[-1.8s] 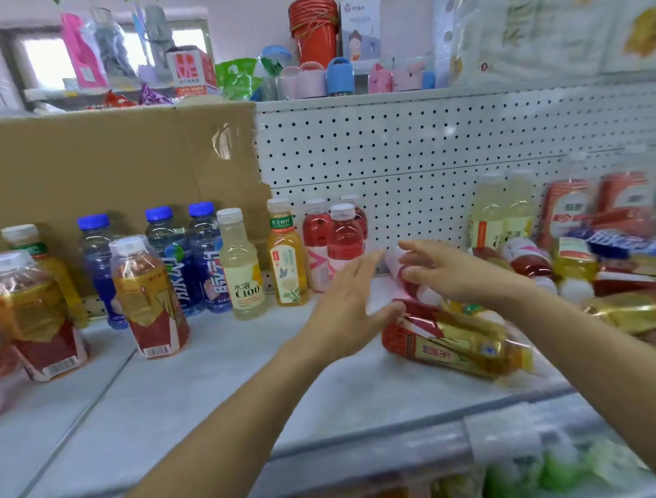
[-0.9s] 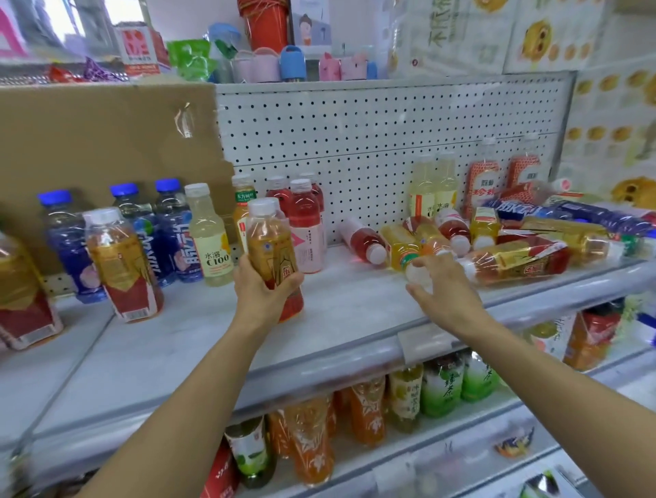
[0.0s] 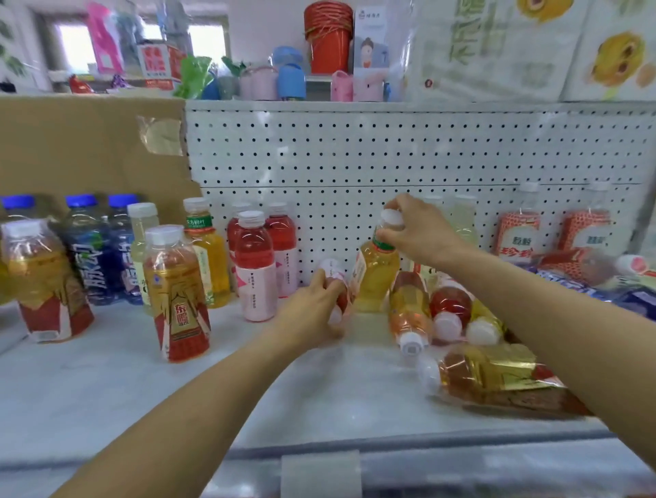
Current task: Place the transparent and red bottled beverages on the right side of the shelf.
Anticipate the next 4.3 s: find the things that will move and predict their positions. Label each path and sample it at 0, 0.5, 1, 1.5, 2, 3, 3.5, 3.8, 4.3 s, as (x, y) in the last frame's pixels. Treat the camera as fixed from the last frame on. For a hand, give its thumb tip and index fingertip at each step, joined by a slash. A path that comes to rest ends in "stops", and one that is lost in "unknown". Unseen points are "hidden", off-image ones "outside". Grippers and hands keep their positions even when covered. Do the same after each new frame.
gold and red energy drink bottle: (410, 308) (410, 308) (410, 308) (410, 308) (404, 307) (336, 307) (296, 276) (308, 276) (308, 276)
gold and red energy drink bottle: (504, 380) (504, 380) (504, 380) (504, 380) (499, 376) (430, 308) (349, 276) stops
red drink bottle with pink label: (333, 285) (321, 262) (322, 255) (329, 235) stops
yellow tea bottle with green neck band: (376, 265) (364, 258) (368, 250) stops
red drink bottle with pink label: (449, 306) (449, 306) (449, 306) (449, 306) (449, 306) (449, 306) (449, 306) (449, 306) (463, 289)
yellow tea bottle with green neck band: (484, 320) (484, 320) (484, 320) (484, 320) (484, 320) (484, 320) (484, 320) (484, 320) (532, 293)
left hand: (339, 325)/(337, 290) (323, 251)/(316, 229) (318, 230)/(322, 198) (418, 317)/(400, 289) (413, 326)/(382, 308) (374, 313)/(314, 235) (318, 281)/(275, 232) (435, 318)/(415, 266) (452, 302)/(445, 283)
right hand: (377, 229)/(385, 208) (357, 212)/(358, 193) (390, 260)/(377, 245) (435, 327)/(424, 306) (491, 406)/(471, 351) (402, 327)/(426, 283) (329, 292)/(355, 262) (436, 295)/(431, 275) (478, 337)/(459, 320)

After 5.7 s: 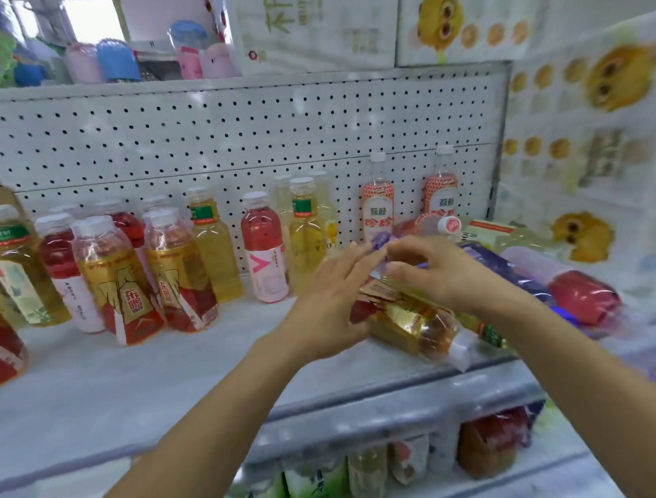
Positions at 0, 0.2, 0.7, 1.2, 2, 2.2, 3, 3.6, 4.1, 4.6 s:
gold and red energy drink bottle: (410, 320) (415, 324) (379, 270) (319, 289) (171, 298) (181, 309) stops
yellow tea bottle with green neck band: (482, 327) (482, 327) (444, 314) (417, 286) (272, 275) stops
blue sports drink bottle: (384, 242) (384, 242) (384, 242) (384, 242) (384, 242) (388, 278) (368, 235) (369, 230) (383, 224) (383, 224)
blue sports drink bottle: (512, 277) (512, 277) (512, 277) (512, 277) (512, 277) (512, 277) (512, 277) (512, 277) (512, 277) (508, 296)
lychee soda bottle with red patterned label: (425, 228) (425, 228) (425, 228) (425, 228) (425, 228) (425, 228) (433, 236) (434, 200) (478, 181) (478, 181)
left hand: (376, 320)/(383, 246) (417, 367)/(431, 284) (400, 304)/(373, 259) (333, 283)/(310, 258) (171, 300)/(132, 266) (330, 306)/(330, 272) (386, 235)/(354, 221) (382, 232)/(351, 211) (416, 247)/(377, 204) (511, 325)/(541, 272)
right hand: (383, 266)/(374, 258) (457, 292)/(448, 274) (478, 342)/(492, 309) (391, 253)/(408, 225) (303, 298)/(329, 243) (414, 307)/(432, 263) (440, 281)/(415, 272) (419, 159)/(416, 145) (437, 188)/(428, 158) (554, 304)/(551, 253)

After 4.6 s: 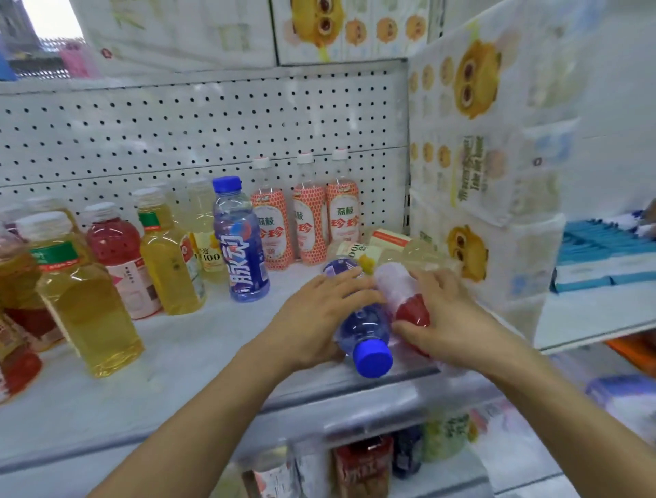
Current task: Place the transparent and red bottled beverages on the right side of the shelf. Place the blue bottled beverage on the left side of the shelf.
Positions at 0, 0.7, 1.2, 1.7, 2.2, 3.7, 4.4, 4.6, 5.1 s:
blue sports drink bottle: (358, 316) (211, 288) (198, 271) (199, 261) stops
red drink bottle with pink label: (408, 306) (345, 282) (302, 257) (307, 255) (292, 246) stops
pale translucent C100 bottle: (354, 254) (354, 254) (354, 254) (376, 266) (366, 240) (346, 264) (258, 308) (164, 348) outside
pale translucent C100 bottle: (405, 249) (405, 249) (405, 249) (405, 249) (405, 249) (390, 250) (328, 278) (254, 306) (117, 331)
left hand: (355, 348)/(386, 292) (232, 264)/(185, 218) (211, 251)/(158, 215) (339, 283)/(281, 228) (390, 264)/(352, 208) (370, 270)/(325, 229) (270, 286)/(220, 250) (166, 322)/(120, 280) outside
right hand: (390, 327)/(405, 270) (332, 263)/(362, 226) (283, 228)/(300, 202) (411, 285)/(407, 252) (359, 200)/(359, 185) (372, 249)/(381, 225) (311, 247)/(308, 228) (225, 275)/(235, 250) (55, 300)/(115, 269)

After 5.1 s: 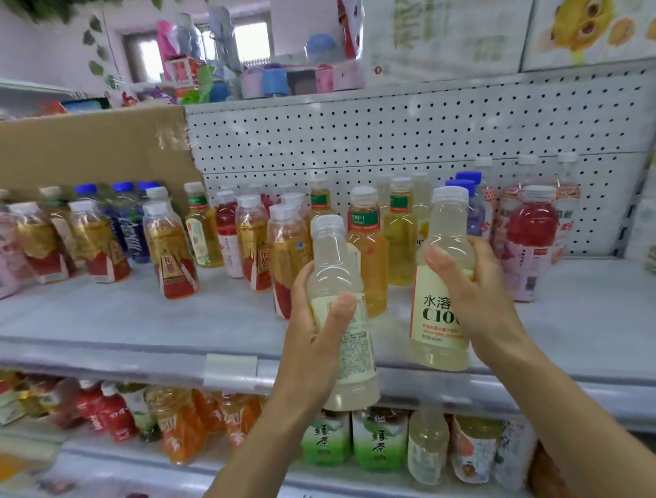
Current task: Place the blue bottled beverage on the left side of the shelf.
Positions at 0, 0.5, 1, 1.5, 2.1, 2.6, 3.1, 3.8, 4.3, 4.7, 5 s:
yellow tea bottle with green neck band: (367, 252) (367, 252) (364, 250) (361, 248) (353, 251) (352, 257) stops
blue sports drink bottle: (473, 200) (473, 200) (473, 200) (473, 200) (473, 200) (473, 200) (477, 229) (525, 258) (543, 273) (477, 321) (323, 397)
blue sports drink bottle: (472, 218) (472, 218) (472, 218) (472, 218) (472, 218) (472, 218) (467, 260) (461, 265) (470, 278) (388, 345) (219, 430)
pale translucent C100 bottle: (341, 313) (315, 295) (366, 257) (399, 274) (398, 257) (395, 246) stops
pale translucent C100 bottle: (444, 279) (405, 261) (418, 214) (418, 214) (418, 214) (418, 214) (418, 214) (418, 214) hidden hidden hidden
left hand: (351, 293)/(318, 254) (326, 278)/(294, 242) (385, 258)/(348, 228) (377, 272)/(345, 231) (370, 280)/(321, 235) (479, 196)/(445, 162) (472, 197)/(464, 175) (500, 279)/(437, 224) (505, 272)/(444, 224) (423, 335)/(349, 277) (249, 425)/(188, 347)
right hand: (431, 246)/(443, 233) (380, 257)/(418, 225) (359, 302)/(374, 249) (375, 311)/(412, 269) (409, 293)/(419, 271) (477, 163)/(471, 152) (467, 190)/(467, 184) (504, 285)/(531, 222) (524, 279)/(533, 229) (448, 330)/(470, 267) (289, 404)/(333, 330)

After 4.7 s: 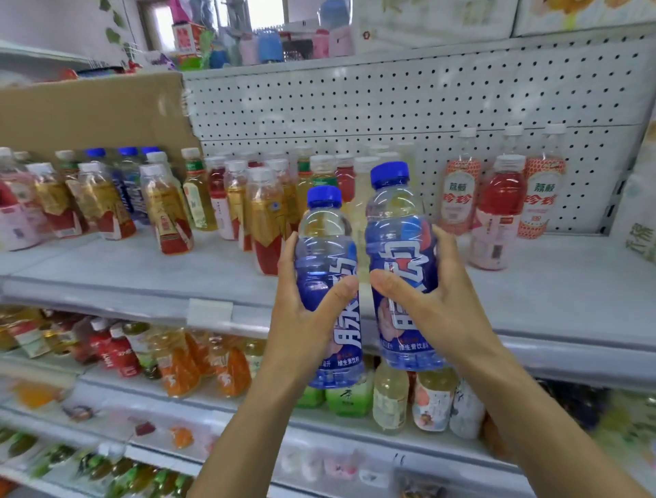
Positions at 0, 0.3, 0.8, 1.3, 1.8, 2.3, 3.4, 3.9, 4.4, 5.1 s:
gold and red energy drink bottle: (167, 211) (167, 211) (167, 211) (167, 211) (167, 211) (167, 211) (167, 211) (166, 209) (136, 219) outside
gold and red energy drink bottle: (105, 202) (105, 202) (105, 202) (105, 202) (105, 202) (105, 202) (89, 211) (112, 213) (91, 215) outside
blue sports drink bottle: (402, 267) (256, 319) (47, 321) (55, 227) (113, 217) (133, 179) stops
blue sports drink bottle: (328, 287) (185, 336) (16, 345) outside (7, 207) (39, 210) (107, 192) stops
left hand: (354, 278)/(298, 227) (192, 333)/(148, 272) (6, 334)/outside outside outside (49, 218)/(9, 187) (99, 204)/(88, 186) (95, 221)/(111, 201) (81, 214)/(93, 200) outside
right hand: (374, 273)/(409, 223) (231, 324)/(277, 270) outside/(90, 271) (16, 228)/(76, 199) (89, 228)/(119, 207) (124, 201)/(133, 178) (66, 189)/(75, 160) (139, 212)/(182, 186) (105, 221)/(142, 201) outside

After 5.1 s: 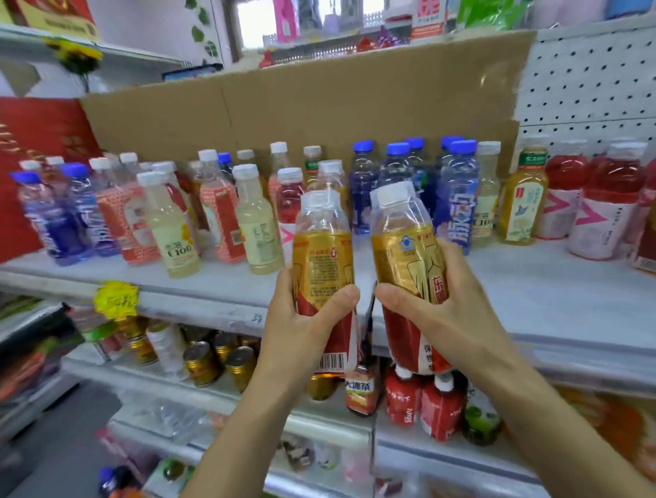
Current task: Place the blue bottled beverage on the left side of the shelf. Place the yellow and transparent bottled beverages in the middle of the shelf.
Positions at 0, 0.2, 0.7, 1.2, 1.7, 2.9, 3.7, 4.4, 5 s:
gold and red energy drink bottle: (410, 277) (298, 319) (91, 319) (36, 240) (17, 222) (36, 214) (5, 217) (39, 223) (79, 211)
gold and red energy drink bottle: (324, 279) (210, 325) outside outside outside outside stops
blue sports drink bottle: (90, 211) (90, 211) (90, 211) (90, 211) (90, 211) (80, 218) (80, 226) stops
left hand: (357, 291)/(331, 263) (234, 337)/(224, 299) (4, 343)/(17, 313) outside outside (83, 179)/(85, 174) (28, 152)/(54, 159) (49, 198)/(66, 188) (27, 197)/(25, 161)
right hand: (379, 286)/(413, 246) (265, 329)/(301, 291) (51, 329)/(113, 281) (10, 246)/(50, 220) outside/(35, 211) (11, 226)/(57, 199) outside/(20, 201) (41, 249)/(34, 201) (79, 249)/(69, 212)

